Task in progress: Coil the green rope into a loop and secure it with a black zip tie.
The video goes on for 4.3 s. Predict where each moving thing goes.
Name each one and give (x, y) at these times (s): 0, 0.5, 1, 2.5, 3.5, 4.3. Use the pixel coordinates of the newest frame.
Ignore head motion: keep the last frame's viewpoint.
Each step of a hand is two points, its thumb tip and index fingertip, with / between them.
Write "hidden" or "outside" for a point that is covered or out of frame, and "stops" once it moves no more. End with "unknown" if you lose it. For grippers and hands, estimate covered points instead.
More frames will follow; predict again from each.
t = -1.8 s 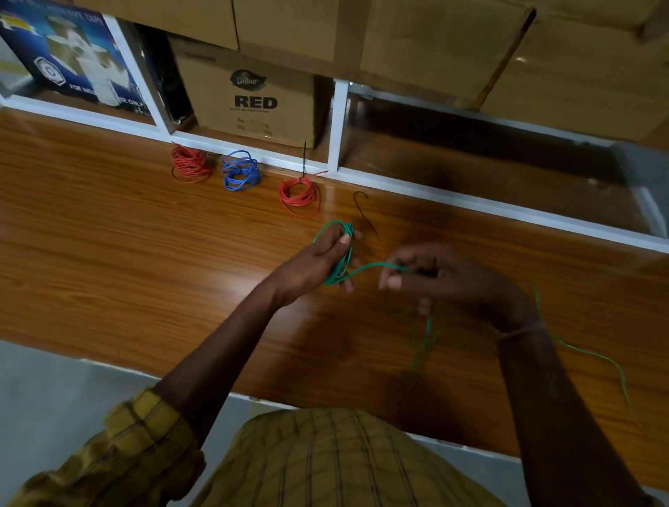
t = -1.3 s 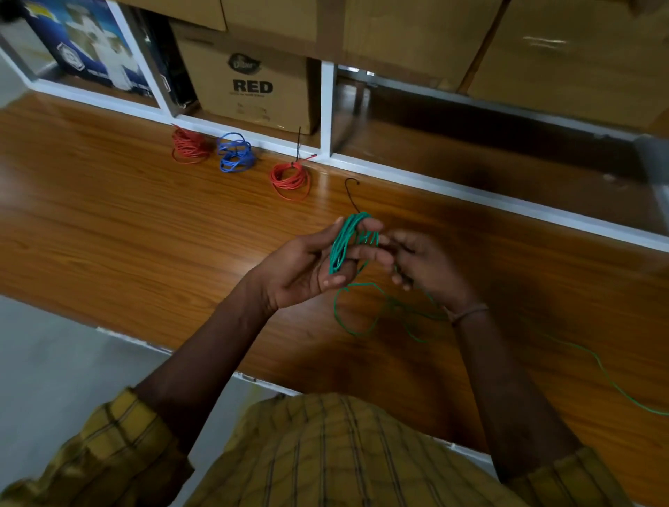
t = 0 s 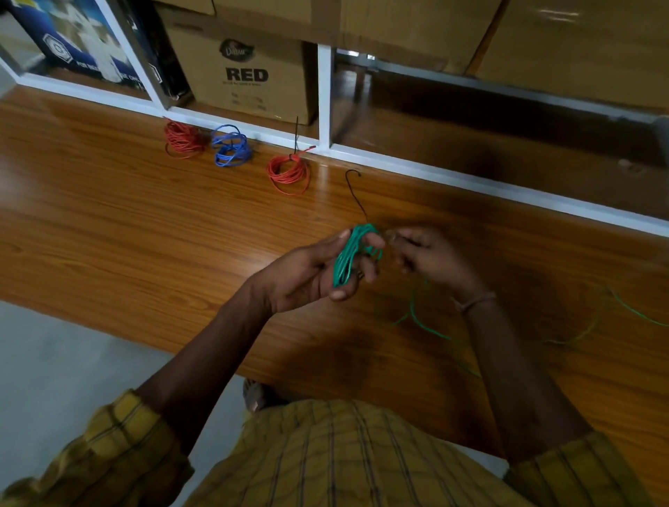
green rope: (352, 252) (343, 213) (344, 222) (361, 230) (336, 223) (328, 207)
left hand: (350, 234)/(383, 247) (342, 194)/(352, 199) (357, 224)/(363, 229) (351, 210)/(371, 228) (352, 234)/(360, 231) (322, 187)/(340, 183)
right hand: (388, 237)/(384, 253) (370, 313)/(364, 307) (404, 296)/(400, 287) (373, 261)/(371, 241) (401, 230)/(390, 237) (348, 304)/(339, 300)

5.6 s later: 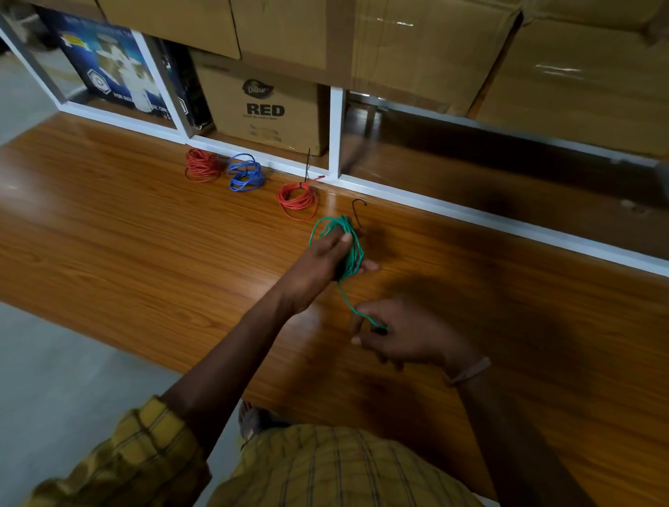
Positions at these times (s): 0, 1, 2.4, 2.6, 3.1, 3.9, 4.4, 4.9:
green rope: (345, 245) (335, 235) (332, 224) (323, 219) (350, 257) (349, 253) (342, 255) (321, 249)
left hand: (348, 237)/(361, 241) (328, 212)/(353, 210) (329, 207)/(349, 202) (344, 229)/(346, 241) (338, 239)/(341, 253) (352, 218)/(342, 236) (340, 224)/(334, 233) (315, 223)/(311, 235)
right hand: (354, 339)/(359, 338) (357, 309)/(356, 327) (338, 304)/(329, 302) (338, 320)/(348, 330) (372, 247)/(369, 243) (373, 245)/(378, 244) (364, 242)/(363, 243) (355, 225)/(361, 227)

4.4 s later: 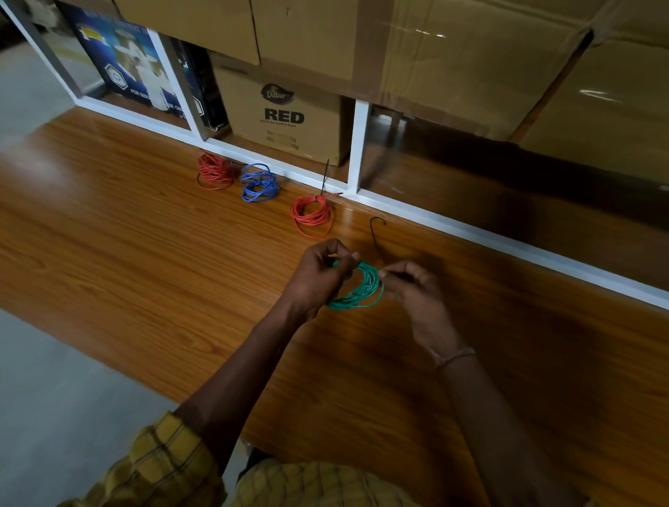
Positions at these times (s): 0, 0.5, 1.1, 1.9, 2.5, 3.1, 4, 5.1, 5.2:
green rope: (356, 287) (334, 279) (329, 285) (345, 292) (356, 287) (367, 290) (368, 304) (373, 293) (372, 293)
black zip tie: (373, 234) (372, 232) (348, 251) (344, 257) (373, 276) (404, 274) (401, 287) (397, 254) (392, 257)
left hand: (357, 255)/(350, 265) (330, 250)/(324, 263) (322, 256)/(319, 263) (343, 262)/(340, 266) (353, 251)/(357, 269) (372, 259)/(376, 255) (375, 274)/(373, 278) (365, 248)/(368, 255) (363, 246)/(369, 253)
right hand: (381, 274)/(380, 274) (372, 245)/(378, 247) (369, 265)/(365, 261) (365, 284)/(369, 287) (386, 282)/(383, 266) (407, 262)/(416, 256) (414, 257)/(411, 255) (398, 255)/(392, 260) (394, 258)/(387, 262)

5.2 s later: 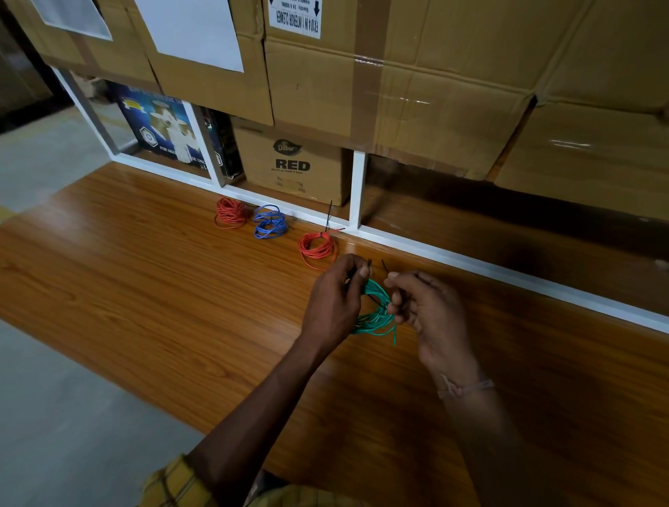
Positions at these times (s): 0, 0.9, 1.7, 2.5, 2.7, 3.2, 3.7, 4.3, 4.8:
green rope: (372, 310) (375, 307) (372, 308) (373, 321) (373, 328) (373, 331) (365, 341) (374, 326) (365, 298)
black zip tie: (388, 276) (384, 272) (383, 275) (390, 293) (395, 278) (397, 277) (387, 291) (393, 281) (392, 254)
left hand: (363, 269)/(368, 275) (369, 269)/(371, 274) (371, 275)/(374, 275) (376, 286)/(381, 285) (378, 293)/(381, 296) (380, 301)/(375, 310) (372, 315)/(366, 322) (380, 300)/(372, 306) (363, 272)/(360, 280)
right hand: (389, 278)/(384, 282) (386, 278)/(384, 276) (387, 283)/(386, 284) (391, 271)/(387, 272) (410, 256)/(406, 255) (421, 239)/(414, 243) (405, 251)/(403, 245) (405, 242)/(402, 240) (378, 284)/(384, 278)

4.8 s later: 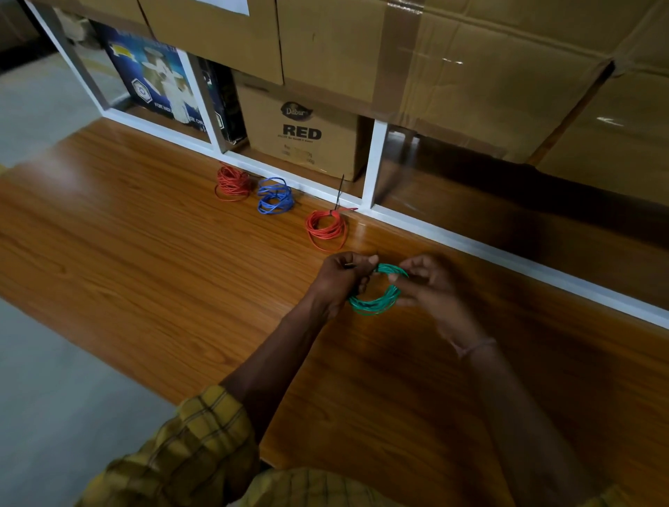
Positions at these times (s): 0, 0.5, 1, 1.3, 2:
green rope: (377, 290) (373, 241) (358, 228) (348, 220) (336, 222)
black zip tie: (410, 242) (409, 218) (408, 221) (388, 219) (374, 222)
left hand: (377, 261)/(374, 270) (339, 259)/(336, 251) (287, 235)/(287, 209) (287, 229)/(279, 190) (260, 219)/(252, 178)
right hand: (393, 275)/(400, 269) (386, 237)/(397, 238) (345, 248)/(366, 222) (315, 230)/(342, 212) (298, 236)/(326, 218)

